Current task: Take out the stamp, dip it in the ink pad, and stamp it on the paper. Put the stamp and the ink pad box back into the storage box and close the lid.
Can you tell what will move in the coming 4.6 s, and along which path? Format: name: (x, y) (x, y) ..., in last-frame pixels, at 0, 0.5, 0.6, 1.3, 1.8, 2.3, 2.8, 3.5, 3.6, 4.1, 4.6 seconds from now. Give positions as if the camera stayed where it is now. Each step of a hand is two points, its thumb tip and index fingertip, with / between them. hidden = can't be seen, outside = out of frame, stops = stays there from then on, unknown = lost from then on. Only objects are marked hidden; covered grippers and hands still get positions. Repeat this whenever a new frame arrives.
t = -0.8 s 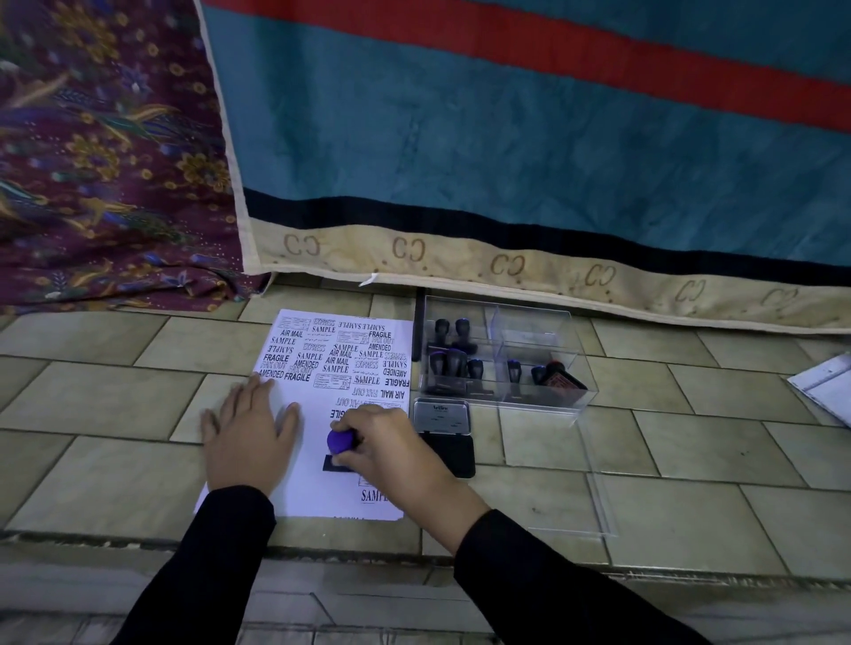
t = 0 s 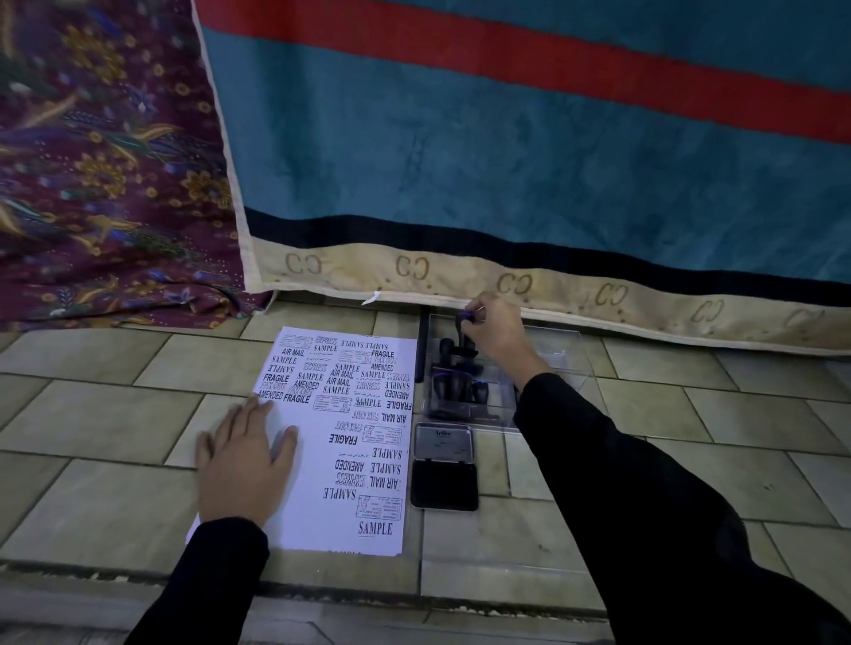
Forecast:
purple-handled rubber stamp: (467, 332) (460, 353) (473, 351) stops
Artline ink pad box: (444, 471) (444, 471) (444, 471) (444, 471) (445, 470) (447, 486) (443, 484) (451, 462) (492, 406) (544, 346) (536, 360)
left hand: (290, 432)/(269, 406) (291, 430)/(269, 406) (290, 430)/(268, 407) (347, 428)/(331, 389) (442, 508)/(409, 429) (443, 527)/(417, 436) (421, 475)/(417, 447) (400, 437)/(400, 415) stops
right hand: (465, 324)/(467, 314) (457, 336)/(465, 329) (462, 333)/(467, 328) (476, 420)/(474, 418) (476, 433)/(475, 418) (484, 489)/(469, 478) (443, 497)/(433, 448) (459, 489)/(446, 435) (491, 426)/(485, 376) (540, 364)/(538, 333) (542, 382)/(535, 355)

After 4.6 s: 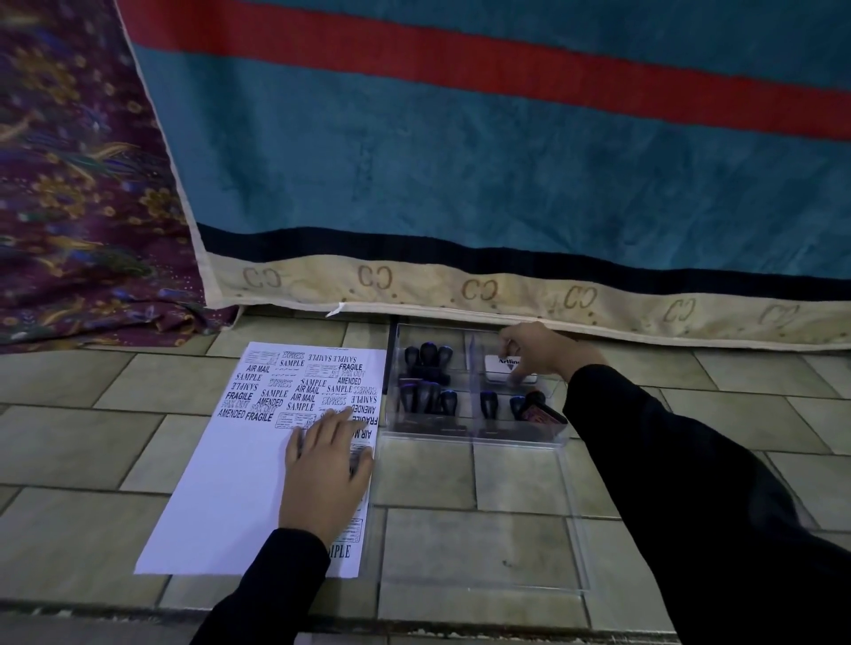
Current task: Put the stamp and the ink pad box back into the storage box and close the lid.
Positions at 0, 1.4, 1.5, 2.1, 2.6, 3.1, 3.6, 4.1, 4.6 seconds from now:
Artline ink pad box: (505, 367) (522, 385) stops
clear plastic lid: (477, 513) (473, 511) (476, 510) (477, 367) (477, 369) (477, 373) (476, 373) (480, 405) (480, 419)
clear compartment storage box: (475, 384) (475, 384) (475, 384) (475, 384) (475, 384) (475, 384) (475, 390) (479, 422) (479, 436)
left hand: (364, 449)/(367, 426) (371, 488)/(370, 476) (369, 496)/(374, 483) (389, 364)/(388, 344) (396, 367)/(392, 349) (395, 371)/(393, 353) (395, 372)/(390, 361) (387, 414)/(382, 397) (386, 432)/(382, 415)
right hand: (513, 388)/(505, 362) (588, 517)/(580, 530) (596, 521)/(586, 530) (567, 388)/(552, 368) (560, 387)/(553, 371) (560, 389)/(558, 378) (560, 384)/(564, 389) (568, 414)/(568, 422) (570, 434)/(571, 438)

